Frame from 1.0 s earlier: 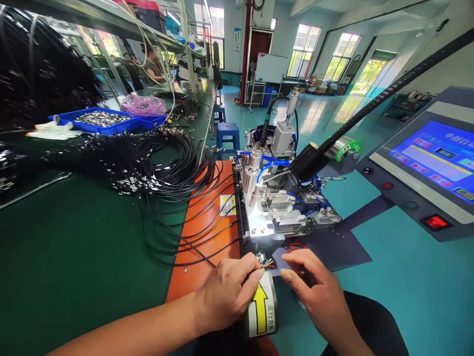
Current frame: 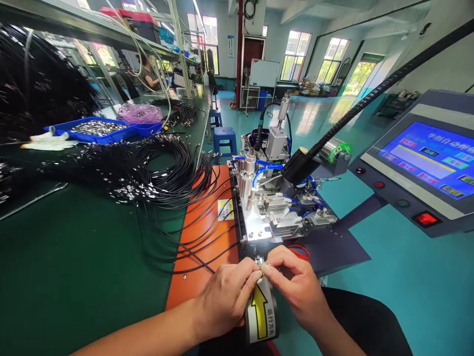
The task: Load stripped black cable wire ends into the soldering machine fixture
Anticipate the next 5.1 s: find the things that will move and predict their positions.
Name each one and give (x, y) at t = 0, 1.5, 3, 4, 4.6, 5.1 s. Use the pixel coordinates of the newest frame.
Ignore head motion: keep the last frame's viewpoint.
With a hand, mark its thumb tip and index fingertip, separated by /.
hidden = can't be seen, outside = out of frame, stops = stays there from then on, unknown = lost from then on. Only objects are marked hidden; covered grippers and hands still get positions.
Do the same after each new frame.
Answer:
left hand: (256, 276)/(258, 287) (261, 284)/(261, 292) (249, 265)/(259, 267) stops
right hand: (264, 266)/(268, 279) (272, 263)/(278, 281) (267, 254)/(266, 266) stops

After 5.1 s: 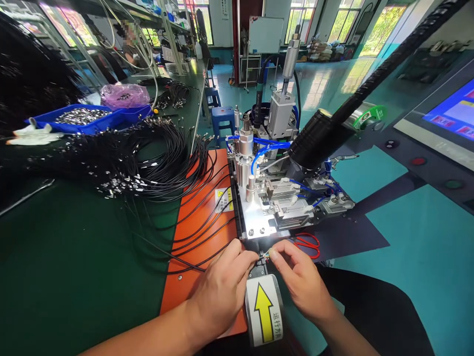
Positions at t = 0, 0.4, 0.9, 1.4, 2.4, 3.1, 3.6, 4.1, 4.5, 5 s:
left hand: (247, 264)/(260, 265) (247, 264)/(260, 265) (246, 265)/(260, 267) (247, 266)/(261, 267) (251, 269)/(269, 259) (252, 270)/(270, 260) (250, 270)/(270, 259) (252, 270)/(269, 260) stops
right hand: (272, 250)/(270, 263) (272, 250)/(270, 263) (273, 251)/(271, 263) (273, 251)/(271, 263) (273, 252)/(271, 263) (271, 251)/(270, 262) (271, 252)/(270, 263) (271, 253)/(270, 262) (272, 253)/(271, 262) (271, 262)/(268, 273)

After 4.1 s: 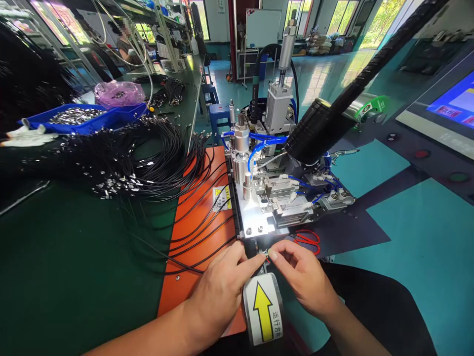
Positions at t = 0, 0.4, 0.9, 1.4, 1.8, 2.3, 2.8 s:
right hand: (270, 251)/(269, 261) (271, 252)/(270, 261) (269, 260)/(268, 272) (272, 256)/(272, 269) (274, 251)/(267, 254) (271, 253)/(268, 259) (273, 247)/(271, 257)

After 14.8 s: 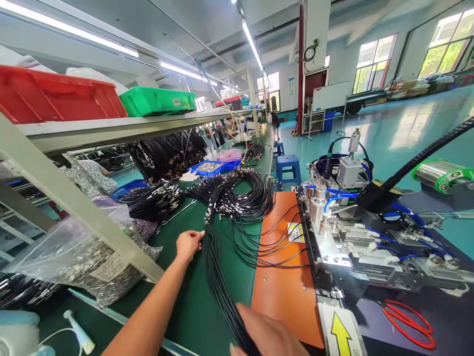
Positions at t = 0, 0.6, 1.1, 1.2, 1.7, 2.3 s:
bundle of black cables: (217, 282) (202, 298) (209, 274) (195, 280) (203, 291) (201, 289)
left hand: (211, 227)/(209, 227) (216, 225)/(214, 223) (218, 245)/(216, 245) (209, 250)/(206, 249) (212, 220)/(208, 219) (199, 238)/(197, 236)

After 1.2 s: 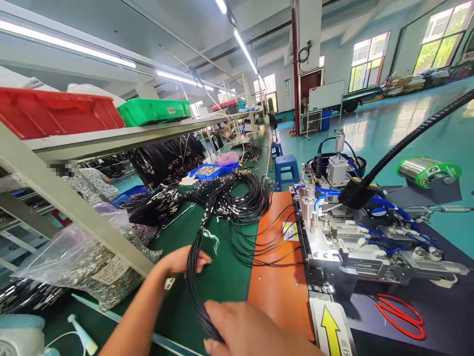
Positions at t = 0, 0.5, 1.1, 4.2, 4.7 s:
bundle of black cables: (193, 280) (202, 290) (198, 288) (215, 236) hidden
left hand: (207, 251)/(205, 251) (210, 222)/(207, 221) (197, 240)/(195, 238) (200, 155)/(205, 157) unknown
right hand: (211, 351)/(213, 334) (233, 349)/(222, 336) (224, 354)/(221, 338) unknown

